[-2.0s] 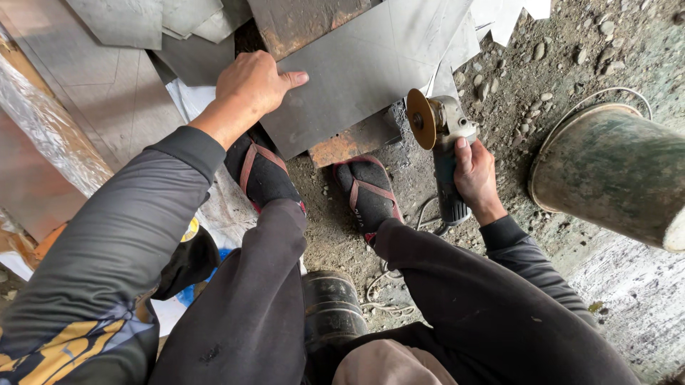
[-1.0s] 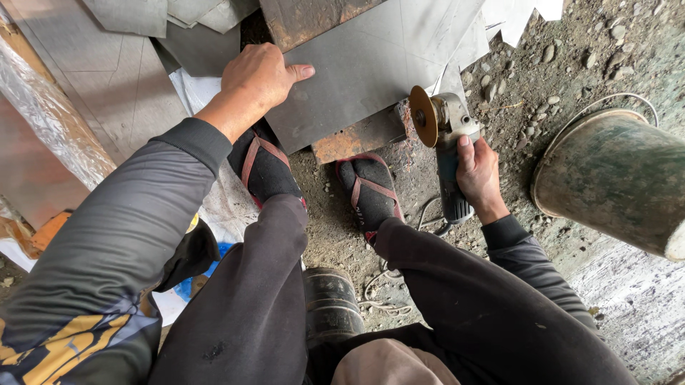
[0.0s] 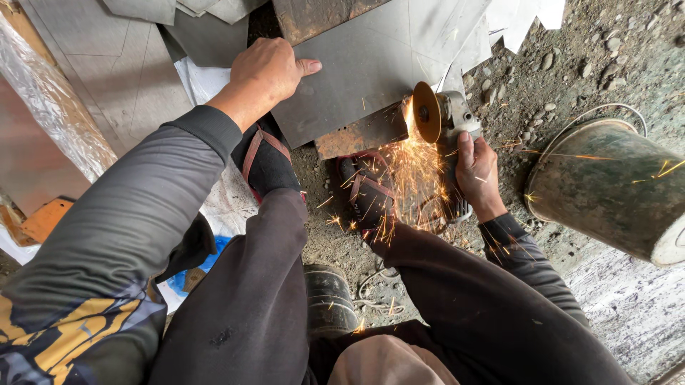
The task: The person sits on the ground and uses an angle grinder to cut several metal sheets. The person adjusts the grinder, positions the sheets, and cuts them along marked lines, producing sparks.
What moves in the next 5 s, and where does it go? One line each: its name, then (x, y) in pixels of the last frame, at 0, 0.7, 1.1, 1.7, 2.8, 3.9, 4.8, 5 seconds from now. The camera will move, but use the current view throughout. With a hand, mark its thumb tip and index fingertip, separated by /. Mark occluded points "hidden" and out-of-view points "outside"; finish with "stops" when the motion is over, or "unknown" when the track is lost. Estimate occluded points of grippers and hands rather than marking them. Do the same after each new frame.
angle grinder: (451, 139) (451, 131) (450, 131) (451, 130) (451, 120) (450, 114) (450, 110) (450, 108)
right hand: (465, 133)/(460, 142) (466, 124)/(461, 137) (466, 124)/(462, 144) (465, 122)/(463, 140) (466, 112)/(465, 133) (465, 105)/(465, 125) (463, 100)/(465, 120) (464, 103)/(455, 118)

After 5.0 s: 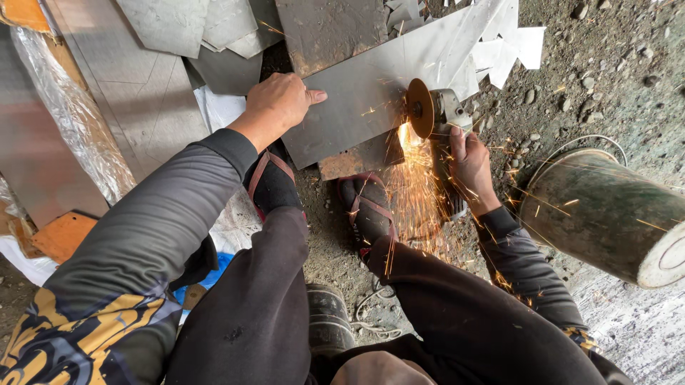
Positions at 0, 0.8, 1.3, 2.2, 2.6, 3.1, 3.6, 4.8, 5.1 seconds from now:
angle grinder: (444, 136) (445, 131) (444, 131) (446, 125) (446, 122) (448, 119) (448, 114) (448, 107) (449, 104)
right hand: (457, 132)/(449, 146) (459, 126)/(448, 140) (456, 121)/(448, 135) (457, 117)/(448, 133) (458, 115)/(449, 132) (459, 110)/(455, 134) (461, 105)/(453, 127) (460, 99)/(451, 120) (460, 98)/(451, 119)

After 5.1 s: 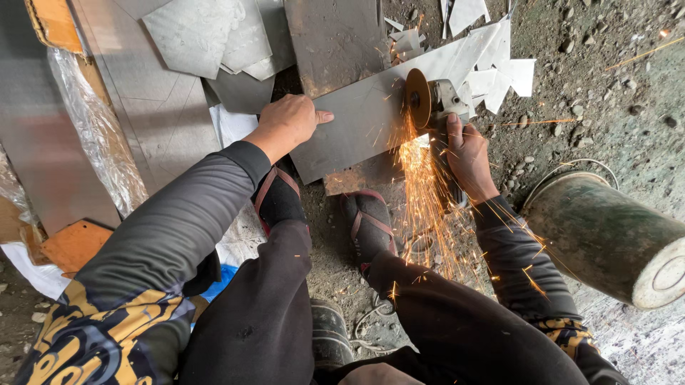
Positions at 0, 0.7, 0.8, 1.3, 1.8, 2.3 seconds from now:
angle grinder: (443, 124) (443, 117) (442, 118) (445, 109) (445, 103) (444, 98)
right hand: (454, 119)/(446, 139) (453, 109)/(454, 135) (454, 113)/(446, 133) (455, 102)/(451, 122) (454, 96)/(456, 117) (455, 88)/(456, 114)

